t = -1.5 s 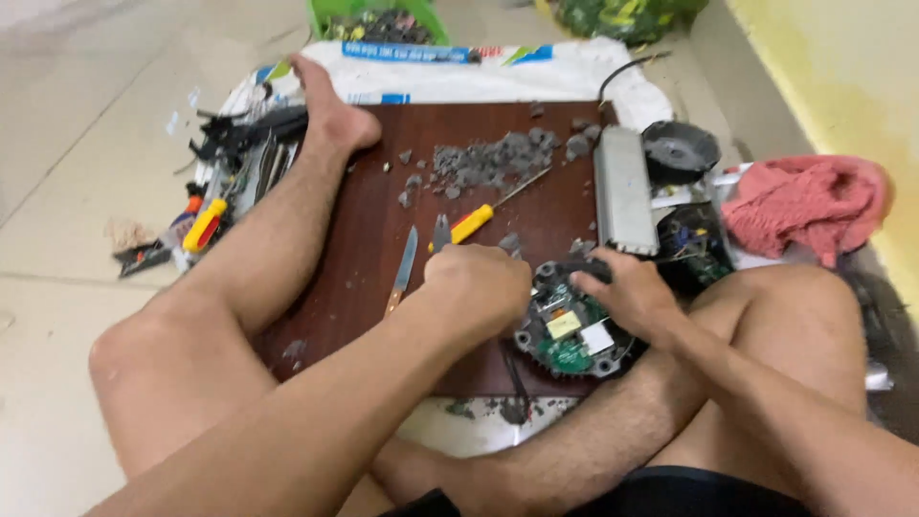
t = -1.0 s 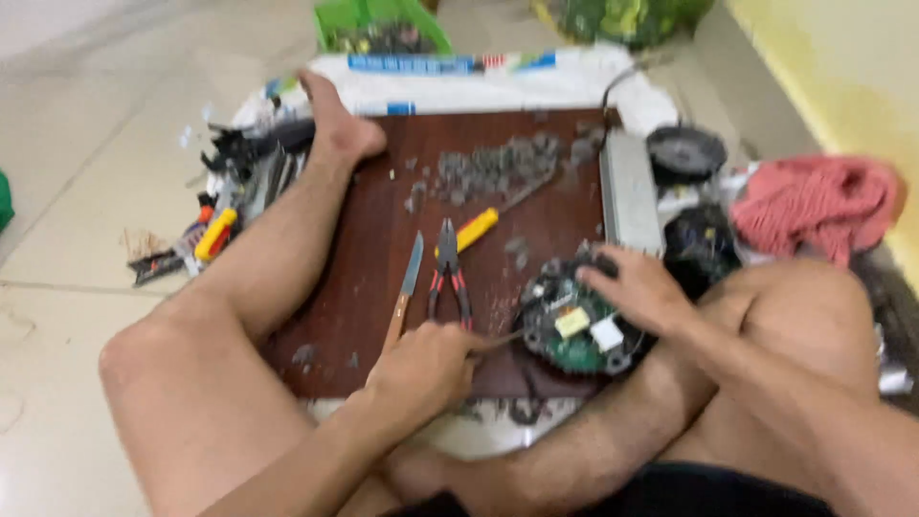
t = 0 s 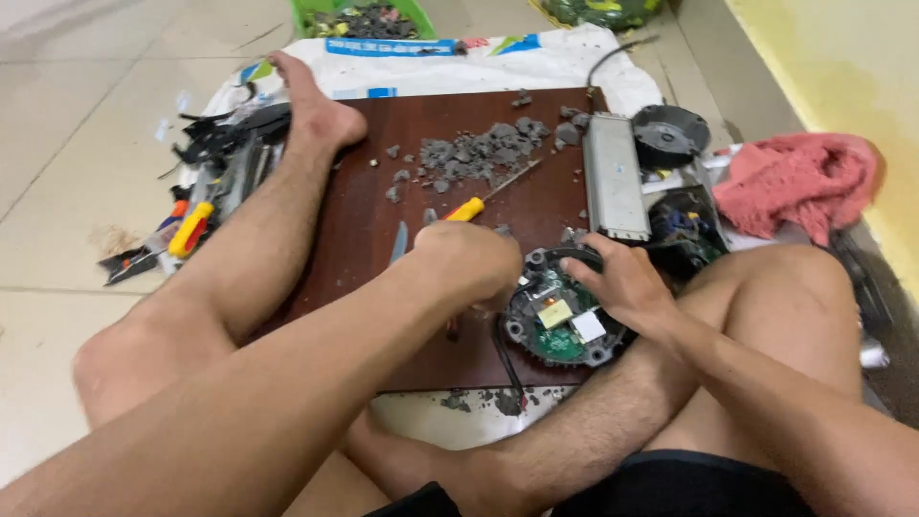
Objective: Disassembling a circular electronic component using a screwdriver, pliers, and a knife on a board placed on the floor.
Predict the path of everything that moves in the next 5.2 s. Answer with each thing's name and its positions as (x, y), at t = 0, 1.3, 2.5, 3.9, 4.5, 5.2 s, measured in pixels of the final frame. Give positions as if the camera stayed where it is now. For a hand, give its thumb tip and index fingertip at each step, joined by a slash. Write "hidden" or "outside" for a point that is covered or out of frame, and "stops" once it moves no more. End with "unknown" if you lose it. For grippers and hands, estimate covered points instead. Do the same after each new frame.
thin screwdriver with dark blue handle: hidden (479, 324) (490, 333) (495, 313) (482, 328) (495, 320)
left hand: (469, 298)/(469, 302) (446, 331)/(455, 331) (482, 368)/(486, 376) (485, 345)/(492, 339) (450, 354)/(459, 360) (456, 335)/(464, 344)
right hand: (563, 266)/(575, 249) (570, 260)/(580, 251) (578, 263)/(593, 258) (569, 254)/(575, 272) (564, 256)/(577, 260) (558, 261)/(574, 287)

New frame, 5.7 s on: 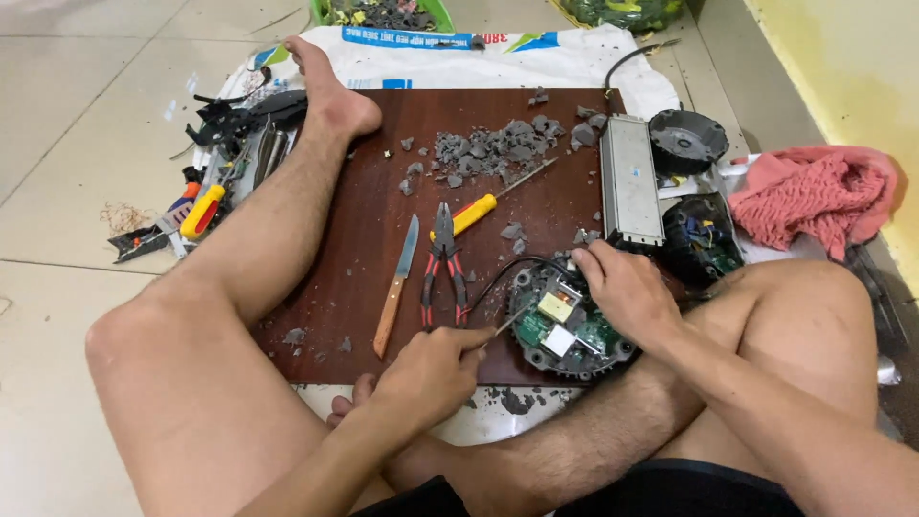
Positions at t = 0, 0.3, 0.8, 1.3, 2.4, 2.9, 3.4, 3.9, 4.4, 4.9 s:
round black housing with green circuit board: (570, 317) (570, 310) (568, 323) (572, 320) (561, 318) (566, 305) (564, 307) (559, 304) (552, 302) (544, 283)
thin screwdriver with dark blue handle: (495, 332) (485, 336) (472, 312) hidden hidden (543, 319) (491, 298) (441, 278) (394, 259) (407, 262)
red and black pliers: (444, 261) (444, 261) (444, 261) (444, 261) (444, 261) (444, 261) (444, 261) (444, 261) (444, 261) (423, 260)
knife with wooden handle: (396, 284) (396, 284) (396, 284) (396, 284) (396, 284) (396, 284) (396, 284) (396, 284) (396, 284) (404, 260)
left hand: (472, 358)/(488, 338) (475, 355)/(495, 344) (466, 309)/(484, 313) (517, 329)/(515, 329) (482, 325)/(511, 317) (541, 392)/(534, 336) (509, 339)/(517, 327) (507, 329)/(503, 331) (429, 307)/(398, 288) (435, 305)/(399, 294)
right hand: (579, 257)/(595, 277) (579, 245)/(593, 268) (569, 259)/(582, 274) (569, 255)/(583, 276) (581, 259)/(594, 278) (593, 252)/(600, 269) (583, 252)/(588, 272) (578, 250)/(586, 269) (559, 282)/(612, 270) (569, 285)/(594, 268)

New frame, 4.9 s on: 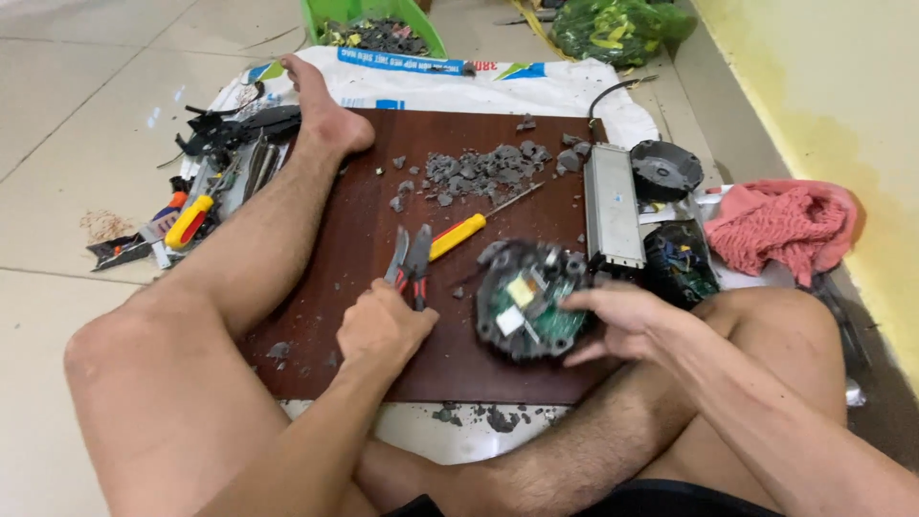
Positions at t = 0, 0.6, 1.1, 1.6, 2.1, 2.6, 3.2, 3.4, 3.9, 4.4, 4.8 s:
round black housing with green circuit board: (531, 300) (529, 212) (582, 181) (519, 253) (488, 283) (369, 274) (366, 284) (355, 280) (358, 280) (378, 283) (403, 283)
thin screwdriver with dark blue handle: (396, 273) (327, 286) (333, 283) (341, 253) (344, 277) stops
red and black pliers: (416, 273) (340, 283) (348, 280) (350, 266) (332, 301) stops
knife with wooden handle: (393, 271) (374, 286) stops
pink cloth: (783, 225) (783, 225) (783, 225) (783, 225) (783, 225) (806, 198) (450, 330) (438, 309) (525, 275) (515, 202) (541, 275)
yellow and red screwdriver: (482, 218) (482, 218) (482, 218) (482, 218) (482, 218) (482, 218) (482, 218) (482, 218) (460, 197) stops
left hand: (423, 317)/(386, 305) (381, 321)/(340, 324) (378, 320)/(342, 322) (401, 299)/(361, 278) (453, 308)/(450, 319) (348, 326)/(366, 318) (343, 322)/(345, 328) (337, 321)/(344, 324) (346, 317)/(324, 332) (362, 320)/(338, 331) (386, 321)/(355, 324)
right hand: (556, 303)/(580, 287) (567, 240)/(568, 206) (589, 201)/(614, 208) (549, 272)/(540, 267) (562, 243)/(554, 259) (814, 186)/(779, 184) (484, 400)/(465, 323) (469, 349)/(428, 307) (569, 291)/(589, 300) (549, 169)/(559, 181) (544, 310)/(566, 307)

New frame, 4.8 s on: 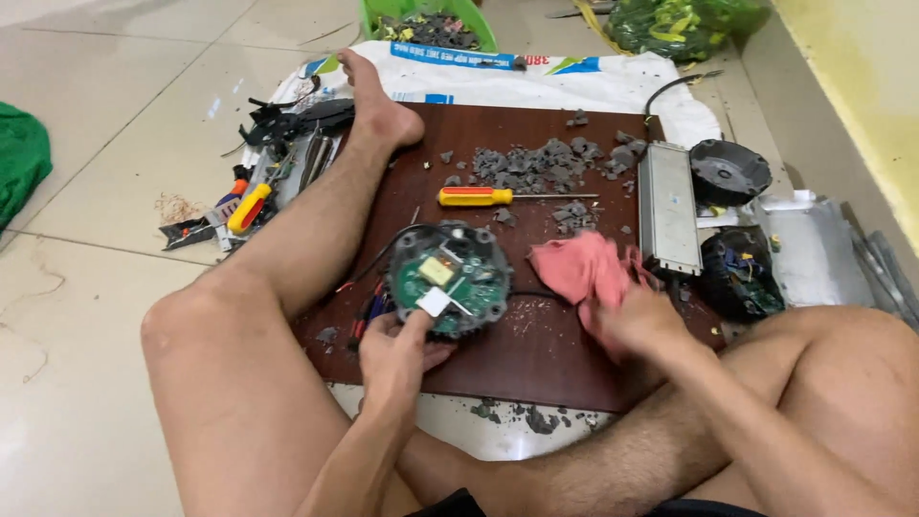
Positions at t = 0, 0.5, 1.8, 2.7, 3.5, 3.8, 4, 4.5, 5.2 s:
round black housing with green circuit board: (448, 279) (546, 282) (578, 280) (574, 279) (571, 298) (573, 297) (569, 301) (571, 292) (573, 287)
red and black pliers: (369, 306) (369, 306) (386, 285) (401, 276) stops
pink cloth: (589, 276) (660, 247) stops
left hand: (430, 315)/(399, 316) (518, 313)/(485, 297) (405, 313)/(386, 308) (423, 331)/(415, 311) (548, 267)/(547, 244) (553, 278)/(555, 228) (545, 268)/(546, 244) (528, 280)/(529, 270) (517, 294)/(526, 288)
right hand: (590, 312)/(612, 310) (581, 265)/(569, 271) (621, 269)/(636, 261) (615, 272)/(633, 265) (620, 255)/(620, 264) (624, 254)/(625, 262) (626, 255)/(624, 262) (625, 253)/(624, 262) (618, 245)/(616, 274)

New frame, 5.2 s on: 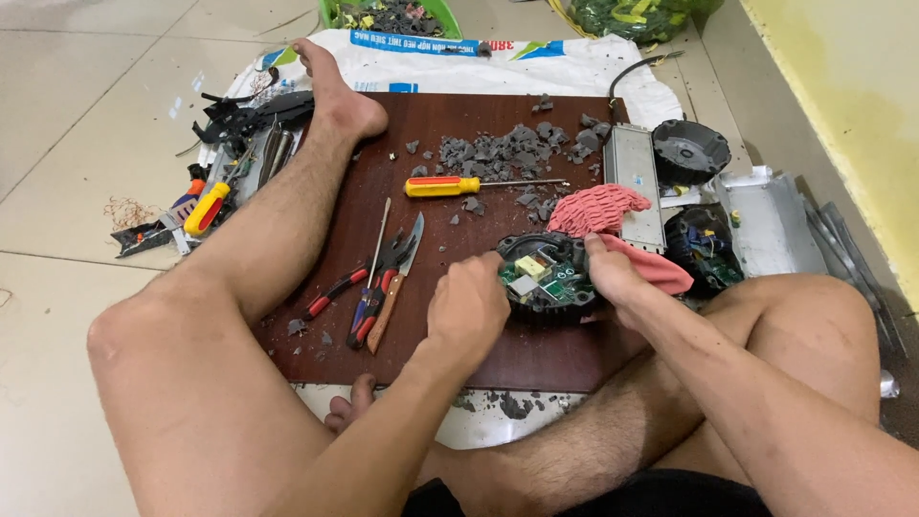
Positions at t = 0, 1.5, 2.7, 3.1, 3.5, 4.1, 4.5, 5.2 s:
round black housing with green circuit board: (547, 276) (538, 287) (541, 294) (531, 289) (559, 289) (549, 291) (564, 288) (560, 288)
thin screwdriver with dark blue handle: (370, 273) (370, 273) (378, 256) (378, 270) (449, 301) hidden hidden (483, 282)
left hand: (491, 284)/(499, 278) (462, 269)/(463, 261) (396, 287)/(375, 292) (391, 305)/(366, 305) (436, 317)/(444, 316) (473, 293)/(468, 301) (505, 312)/(504, 292) (466, 278)/(468, 295)
right hand: (590, 232)/(591, 261) (593, 242)/(593, 258) (549, 241)/(564, 259) (565, 280)/(602, 282) (590, 267)/(604, 252) (574, 249)/(585, 246) (584, 253)/(592, 246) (594, 249)/(599, 245)

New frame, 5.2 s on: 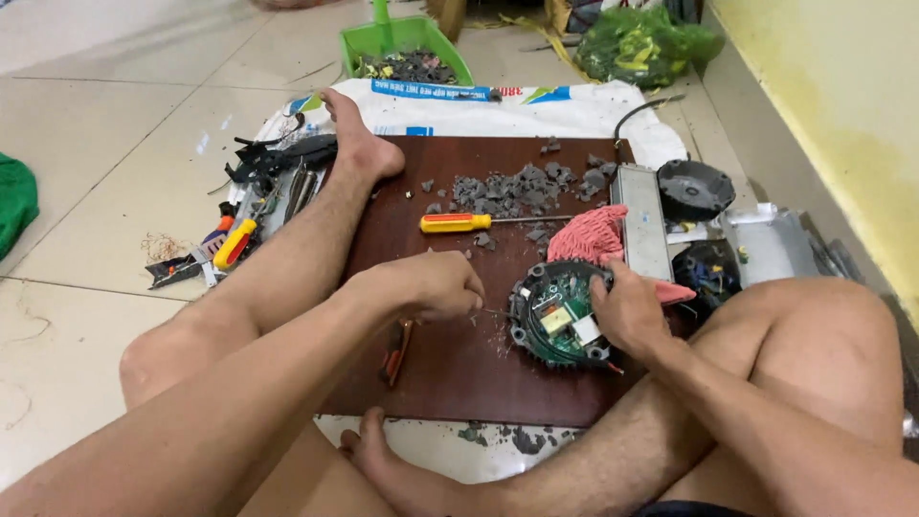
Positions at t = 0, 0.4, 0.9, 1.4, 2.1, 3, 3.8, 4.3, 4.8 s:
round black housing with green circuit board: (563, 313) (568, 320) (560, 324) (557, 322) (573, 305) (582, 314) (576, 321) stops
thin screwdriver with dark blue handle: (485, 309) (474, 346) hidden hidden hidden (472, 313) (468, 322) (494, 317) hidden
left hand: (469, 305)/(471, 321) (460, 349)/(467, 361) (474, 332)/(472, 336) (471, 325)/(468, 328) (483, 321)/(478, 320) (457, 318)/(472, 318) (448, 329)/(463, 331) (470, 319)/(470, 306) (485, 321)/(479, 320)

